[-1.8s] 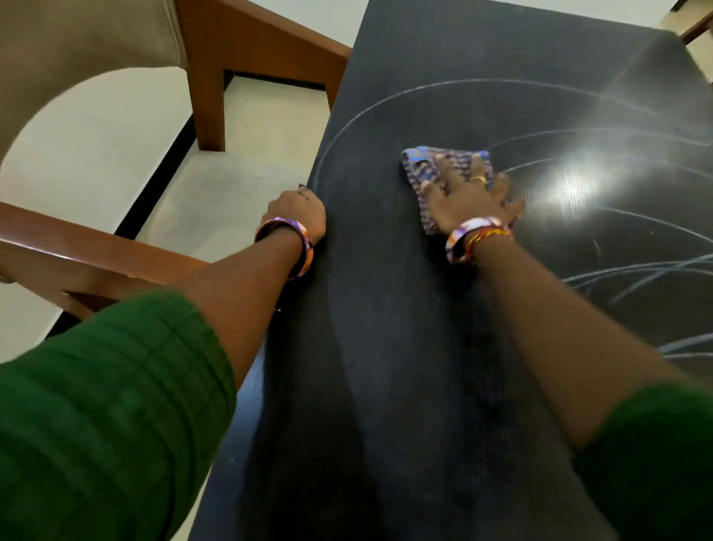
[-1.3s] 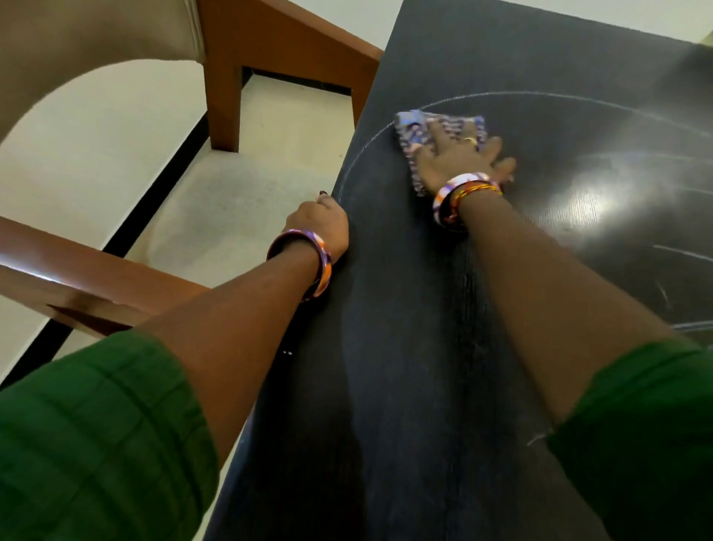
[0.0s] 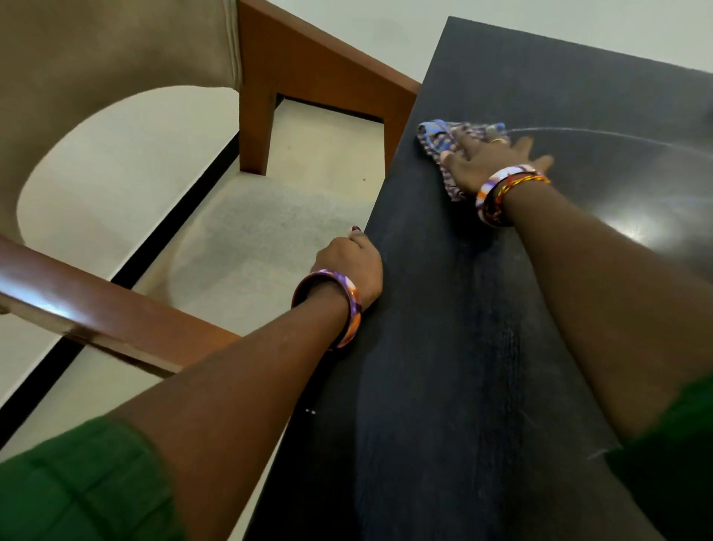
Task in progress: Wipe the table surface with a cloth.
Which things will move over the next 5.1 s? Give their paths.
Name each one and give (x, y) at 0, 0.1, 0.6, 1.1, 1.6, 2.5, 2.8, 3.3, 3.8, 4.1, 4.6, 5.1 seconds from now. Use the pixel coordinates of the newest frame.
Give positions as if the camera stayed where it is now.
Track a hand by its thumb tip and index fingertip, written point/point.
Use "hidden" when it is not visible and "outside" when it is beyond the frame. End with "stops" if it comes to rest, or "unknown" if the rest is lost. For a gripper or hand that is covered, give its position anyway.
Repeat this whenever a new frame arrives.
blue and brown checkered cloth: (459, 154) (409, 171) (381, 246) outside outside hidden hidden hidden hidden hidden hidden hidden
left hand: (352, 227)/(355, 260) (348, 225)/(350, 255) (297, 341)/(320, 334) outside outside unknown
right hand: (439, 155)/(451, 128) (394, 174)/(401, 143) (364, 253)/(365, 213) outside/(224, 507) outside unknown

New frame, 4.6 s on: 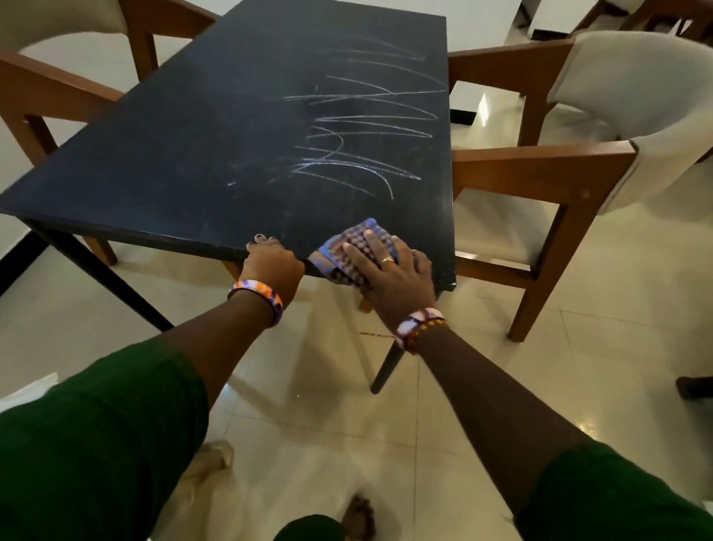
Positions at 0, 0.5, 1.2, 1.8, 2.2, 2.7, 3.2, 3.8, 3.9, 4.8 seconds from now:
blue and brown checkered cloth: (359, 254) (346, 252) (403, 249) (406, 254) (425, 169) (426, 164) (402, 186) (415, 166) (383, 161) (419, 199)
left hand: (282, 264)/(277, 237) (286, 266)/(282, 249) (288, 248)/(282, 232) (322, 214)/(290, 237) (345, 193)/(328, 211) (339, 191)/(327, 210) (332, 192)/(324, 211) stops
right hand: (372, 297)/(368, 248) (340, 285)/(341, 244) (386, 248)/(403, 218) (388, 249)/(407, 220) (409, 169)/(429, 153) (406, 159)/(426, 143) (380, 174)/(403, 154) (390, 161)/(406, 142) (363, 155)/(375, 135) (406, 185)/(417, 162)

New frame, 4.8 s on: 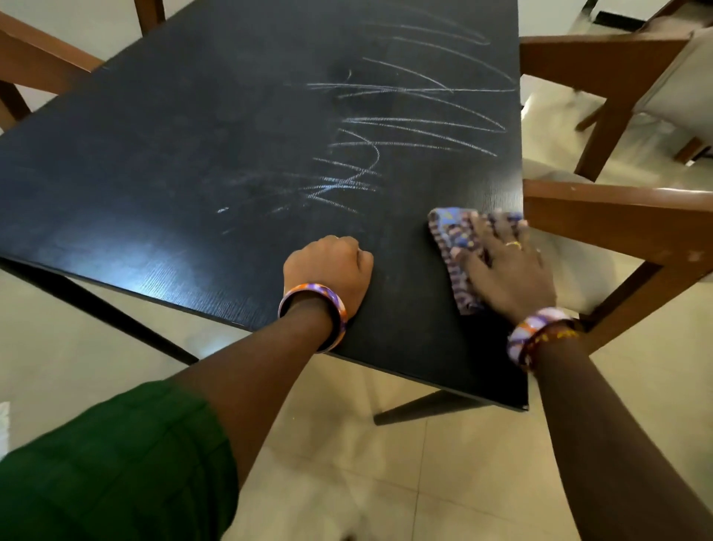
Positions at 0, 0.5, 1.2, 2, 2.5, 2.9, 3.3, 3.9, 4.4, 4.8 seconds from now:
blue and brown checkered cloth: (477, 252) (444, 260) (358, 208) (418, 171) (439, 157) (325, 141) (456, 147) (496, 158) (495, 110) (489, 143)
left hand: (359, 238)/(348, 263) (350, 247)/(337, 278) (128, 181)/(126, 159) (148, 179)/(149, 150) (236, 168)/(220, 137) (269, 129)/(255, 112) (279, 119)/(263, 102) (326, 137)/(326, 142) (429, 125)/(434, 113) (429, 125)/(435, 115)
right hand: (462, 233)/(479, 200) (422, 252)/(437, 211) (345, 198)/(365, 168) (357, 174)/(380, 139) (418, 151)/(439, 132) (304, 133)/(315, 107) (432, 138)/(454, 118) (475, 143)/(496, 130) (480, 105)/(501, 94) (477, 121)/(498, 101)

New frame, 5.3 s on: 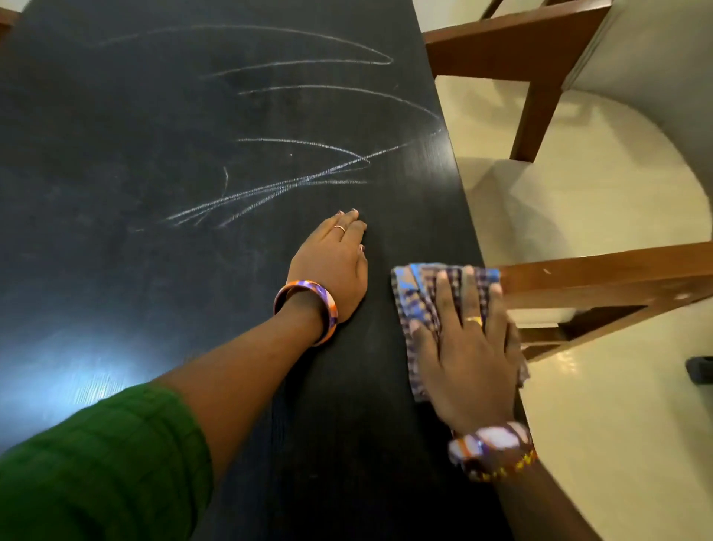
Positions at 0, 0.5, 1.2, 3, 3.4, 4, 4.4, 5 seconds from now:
blue and brown checkered cloth: (451, 323) (416, 281) (186, 288) (202, 231) (414, 216) (423, 123) (427, 147) (430, 161)
left hand: (357, 240)/(359, 212) (319, 264)/(333, 233) (38, 239)/(22, 213) (37, 239)/(21, 212) (195, 238)/(189, 204) (314, 167)/(278, 143) stops
right hand: (416, 316)/(444, 268) (382, 282)/(407, 240) (151, 295)/(171, 247) (177, 220)/(191, 177) (382, 206)/(411, 177) (408, 115)/(430, 95) (413, 137)/(436, 107) (415, 151)/(437, 119)

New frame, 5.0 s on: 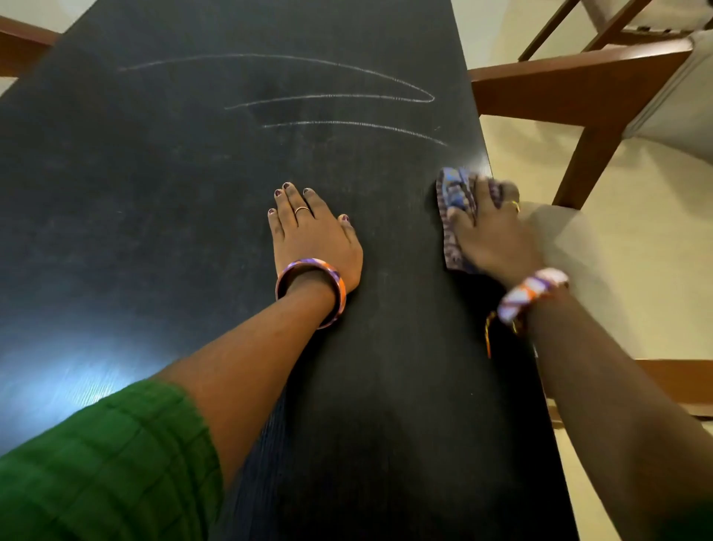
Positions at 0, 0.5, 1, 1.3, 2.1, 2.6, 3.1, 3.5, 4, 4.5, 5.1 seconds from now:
blue and brown checkered cloth: (470, 215) (430, 302) (257, 238) (441, 221) (462, 332) outside outside (379, 437) outside outside outside
left hand: (339, 215)/(301, 183) (334, 217)/(304, 184) (161, 237)/(165, 204) (155, 235)/(159, 200) (139, 322)/(138, 277) outside outside outside outside outside outside
right hand: (454, 204)/(483, 169) (396, 284)/(419, 230) (230, 243)/(242, 196) (401, 208)/(437, 180) (427, 329)/(454, 280) outside outside (310, 443)/(338, 364) outside outside outside

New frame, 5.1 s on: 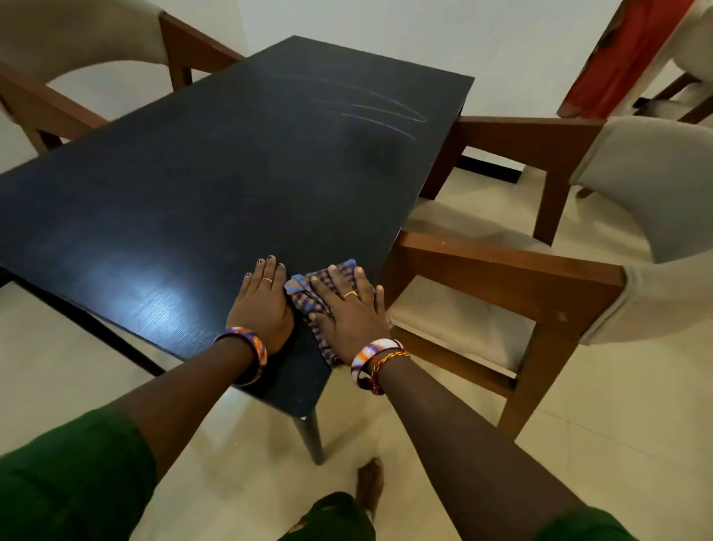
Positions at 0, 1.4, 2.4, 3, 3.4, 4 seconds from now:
blue and brown checkered cloth: (332, 303) (595, 222) (600, 177) (573, 100) (547, 74) (453, 75)
left hand: (295, 286)/(281, 253) (581, 227)/(561, 228) (591, 199)/(566, 202) (561, 110)/(546, 117) (537, 82)/(526, 93) (446, 105)/(443, 120)
right hand: (318, 303)/(317, 268) (600, 205)/(574, 206) (606, 166)/(582, 166) (579, 94)/(565, 93) (547, 66)/(538, 60) (465, 83)/(451, 82)

